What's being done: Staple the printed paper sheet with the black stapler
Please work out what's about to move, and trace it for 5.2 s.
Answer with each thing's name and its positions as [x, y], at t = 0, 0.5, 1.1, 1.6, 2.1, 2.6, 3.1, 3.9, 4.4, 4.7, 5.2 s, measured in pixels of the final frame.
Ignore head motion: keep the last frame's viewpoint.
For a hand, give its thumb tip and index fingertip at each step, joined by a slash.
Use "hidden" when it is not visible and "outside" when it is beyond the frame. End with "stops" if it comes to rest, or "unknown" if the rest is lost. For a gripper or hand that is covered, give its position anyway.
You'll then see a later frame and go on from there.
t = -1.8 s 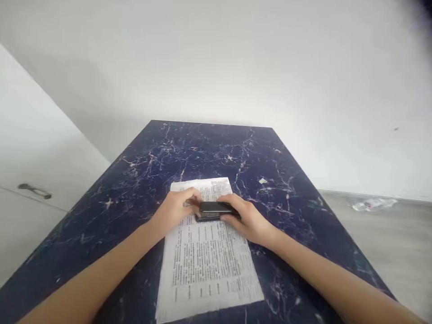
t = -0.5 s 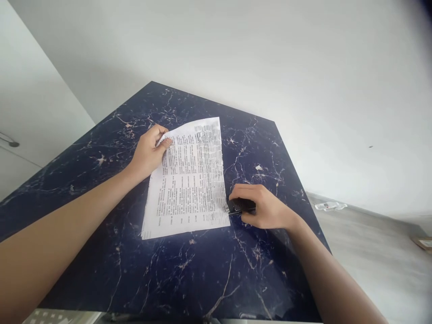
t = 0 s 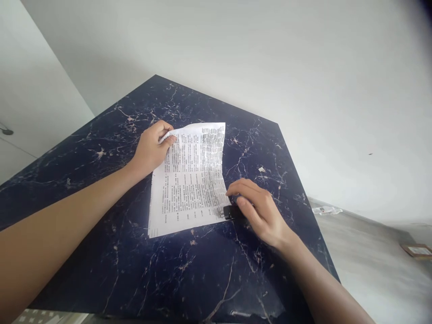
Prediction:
printed paper sheets: [191, 180] [192, 179] [190, 177] [190, 179] [189, 183] [198, 192] [207, 209] stops
black stapler with orange button: [236, 211] [226, 212] hidden hidden [236, 212] [251, 208] [219, 182] [221, 183] [220, 179] [236, 175] [226, 180]
left hand: [175, 137]/[174, 136] [176, 137]/[175, 136] [175, 136]/[174, 135] [176, 137]/[175, 135] [174, 139]/[177, 138] [203, 180]/[205, 162] [206, 193]/[208, 159] [205, 169]/[207, 157] [204, 162]/[211, 161] [199, 159]/[202, 159] [211, 195]/[214, 189]
right hand: [236, 200]/[226, 200] [229, 196]/[221, 198] [228, 198]/[219, 198] [224, 199]/[220, 196] [227, 217]/[225, 203] [264, 212]/[256, 204] [230, 186]/[222, 177] [226, 191]/[223, 179] [231, 201]/[217, 195] [242, 184]/[240, 170] [228, 188]/[229, 174]

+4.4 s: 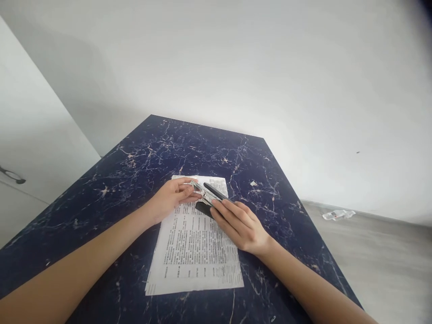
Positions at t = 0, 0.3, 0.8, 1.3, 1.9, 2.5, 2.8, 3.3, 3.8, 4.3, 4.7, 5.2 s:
black stapler with orange button: [213, 200] [227, 194] [221, 199] [220, 201] [221, 200] [222, 205] [221, 212] [214, 212] [259, 235] stops
small strip of staples: [253, 184] [253, 184] [253, 184] [253, 184] [253, 184] [253, 184] [253, 184] [253, 184] [253, 184] [224, 176] [199, 169] [165, 159]
left hand: [197, 187]/[204, 184] [193, 184]/[196, 183] [206, 217]/[209, 211] [194, 189]/[197, 187] [196, 196]/[200, 192] [193, 210]/[200, 209] [203, 225]/[195, 214] [186, 180]/[185, 187] [181, 171]/[184, 183] [144, 154]/[153, 168] [92, 146]/[94, 158] [160, 163]/[157, 178]
right hand: [225, 220]/[209, 216] [234, 203]/[229, 190] [222, 207]/[222, 194] [225, 206]/[223, 196] [226, 206]/[223, 196] [225, 209]/[223, 200] [222, 217]/[219, 208] [220, 222]/[216, 208] [270, 204]/[260, 189] [200, 184]/[209, 169] [153, 175]/[152, 162] [199, 200]/[185, 192]

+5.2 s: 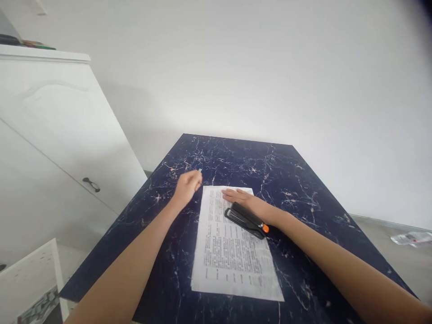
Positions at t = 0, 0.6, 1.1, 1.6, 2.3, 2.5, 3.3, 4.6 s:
black stapler with orange button: [247, 221] [253, 220] [247, 211] [246, 212] [254, 201] [253, 203] [248, 209] [249, 210]
left hand: [201, 174]/[198, 186] [230, 210]/[225, 204] [232, 224]/[228, 206] [233, 223]/[229, 204] [218, 186]/[224, 186] [218, 182]/[217, 177] [243, 211]/[244, 204] [200, 180]/[203, 176]
right hand: [233, 207]/[220, 199] [261, 230]/[265, 225] [268, 211]/[250, 202] [254, 219]/[245, 206] [261, 208]/[254, 196] [255, 210]/[252, 202] [258, 218]/[254, 215] [298, 190]/[299, 189]

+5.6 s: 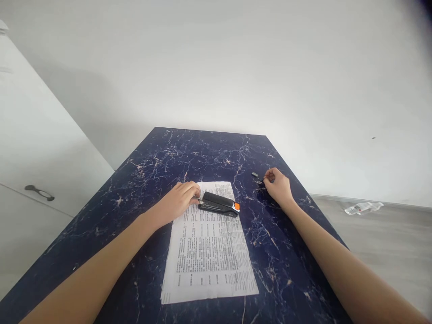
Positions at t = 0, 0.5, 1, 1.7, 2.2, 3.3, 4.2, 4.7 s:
printed paper sheets: [207, 237] [207, 237] [207, 237] [207, 237] [207, 237] [211, 245] [190, 227] [190, 226]
black stapler with orange button: [219, 204] [219, 204] [220, 206] [221, 206] [220, 206] [237, 200] [241, 229] [252, 219]
left hand: [200, 200]/[199, 198] [199, 201]/[198, 201] [183, 200]/[196, 203] [192, 203]/[200, 210] [200, 204]/[199, 211] [204, 203]/[203, 188] [186, 185]/[193, 183] [215, 224]/[225, 213]
right hand: [266, 180]/[266, 178] [266, 180]/[265, 178] [225, 215]/[220, 199] [224, 210]/[216, 200] [223, 211]/[215, 200] [236, 205]/[237, 198] [240, 234]/[233, 228] [250, 223]/[242, 222]

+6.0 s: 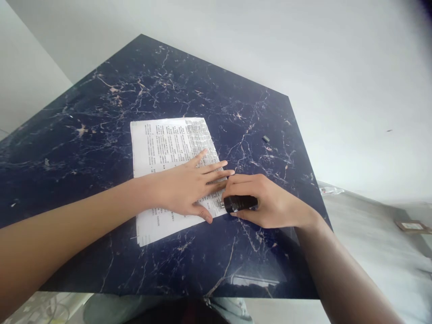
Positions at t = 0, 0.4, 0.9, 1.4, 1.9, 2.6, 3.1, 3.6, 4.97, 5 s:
printed paper sheets: [178, 176] [178, 176] [178, 176] [178, 176] [178, 176] [178, 176] [202, 195] [251, 201] stops
black stapler with orange button: [241, 203] [229, 207] [225, 208] [234, 207] [242, 207] [257, 155] [220, 184] [270, 202] [267, 200] [267, 200]
left hand: [218, 222]/[236, 192] [216, 218]/[235, 194] [214, 220]/[232, 199] [211, 221]/[227, 201] [208, 221]/[236, 190] [204, 167]/[206, 140] [185, 132]/[191, 127] [187, 135]/[194, 133] [193, 144]/[194, 144] [193, 144]/[194, 144]
right hand: [236, 211]/[228, 212] [228, 182]/[229, 196] [223, 186]/[224, 197] [215, 189]/[219, 190] [252, 214]/[248, 213] [259, 157]/[258, 154] [229, 194]/[222, 175] [276, 212]/[270, 194] [272, 208]/[269, 195] [272, 208]/[269, 195]

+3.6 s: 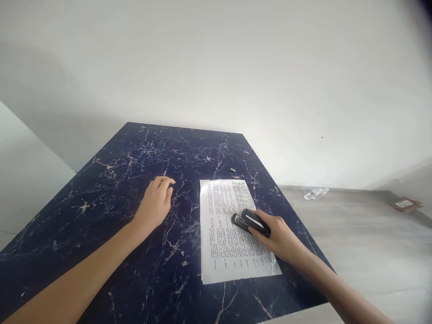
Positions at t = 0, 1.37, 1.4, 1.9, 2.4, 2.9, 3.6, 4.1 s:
printed paper sheets: [233, 227] [233, 227] [233, 227] [233, 227] [233, 227] [199, 226] [113, 228] [109, 228]
black stapler with orange button: [251, 222] [249, 221] [248, 221] [233, 209] [237, 214] [205, 208] [124, 205] [124, 206]
left hand: [170, 188]/[176, 184] [177, 192]/[178, 191] [177, 192]/[178, 191] [177, 193]/[178, 191] [174, 191]/[176, 191] [145, 175]/[156, 174] [201, 250]/[200, 260] [203, 249]/[201, 259]
right hand: [252, 229]/[245, 216] [249, 227]/[245, 217] [249, 227]/[245, 217] [235, 214]/[237, 214] [221, 186]/[227, 169] [181, 181]/[190, 165] [104, 178]/[128, 160] [114, 192]/[105, 188]

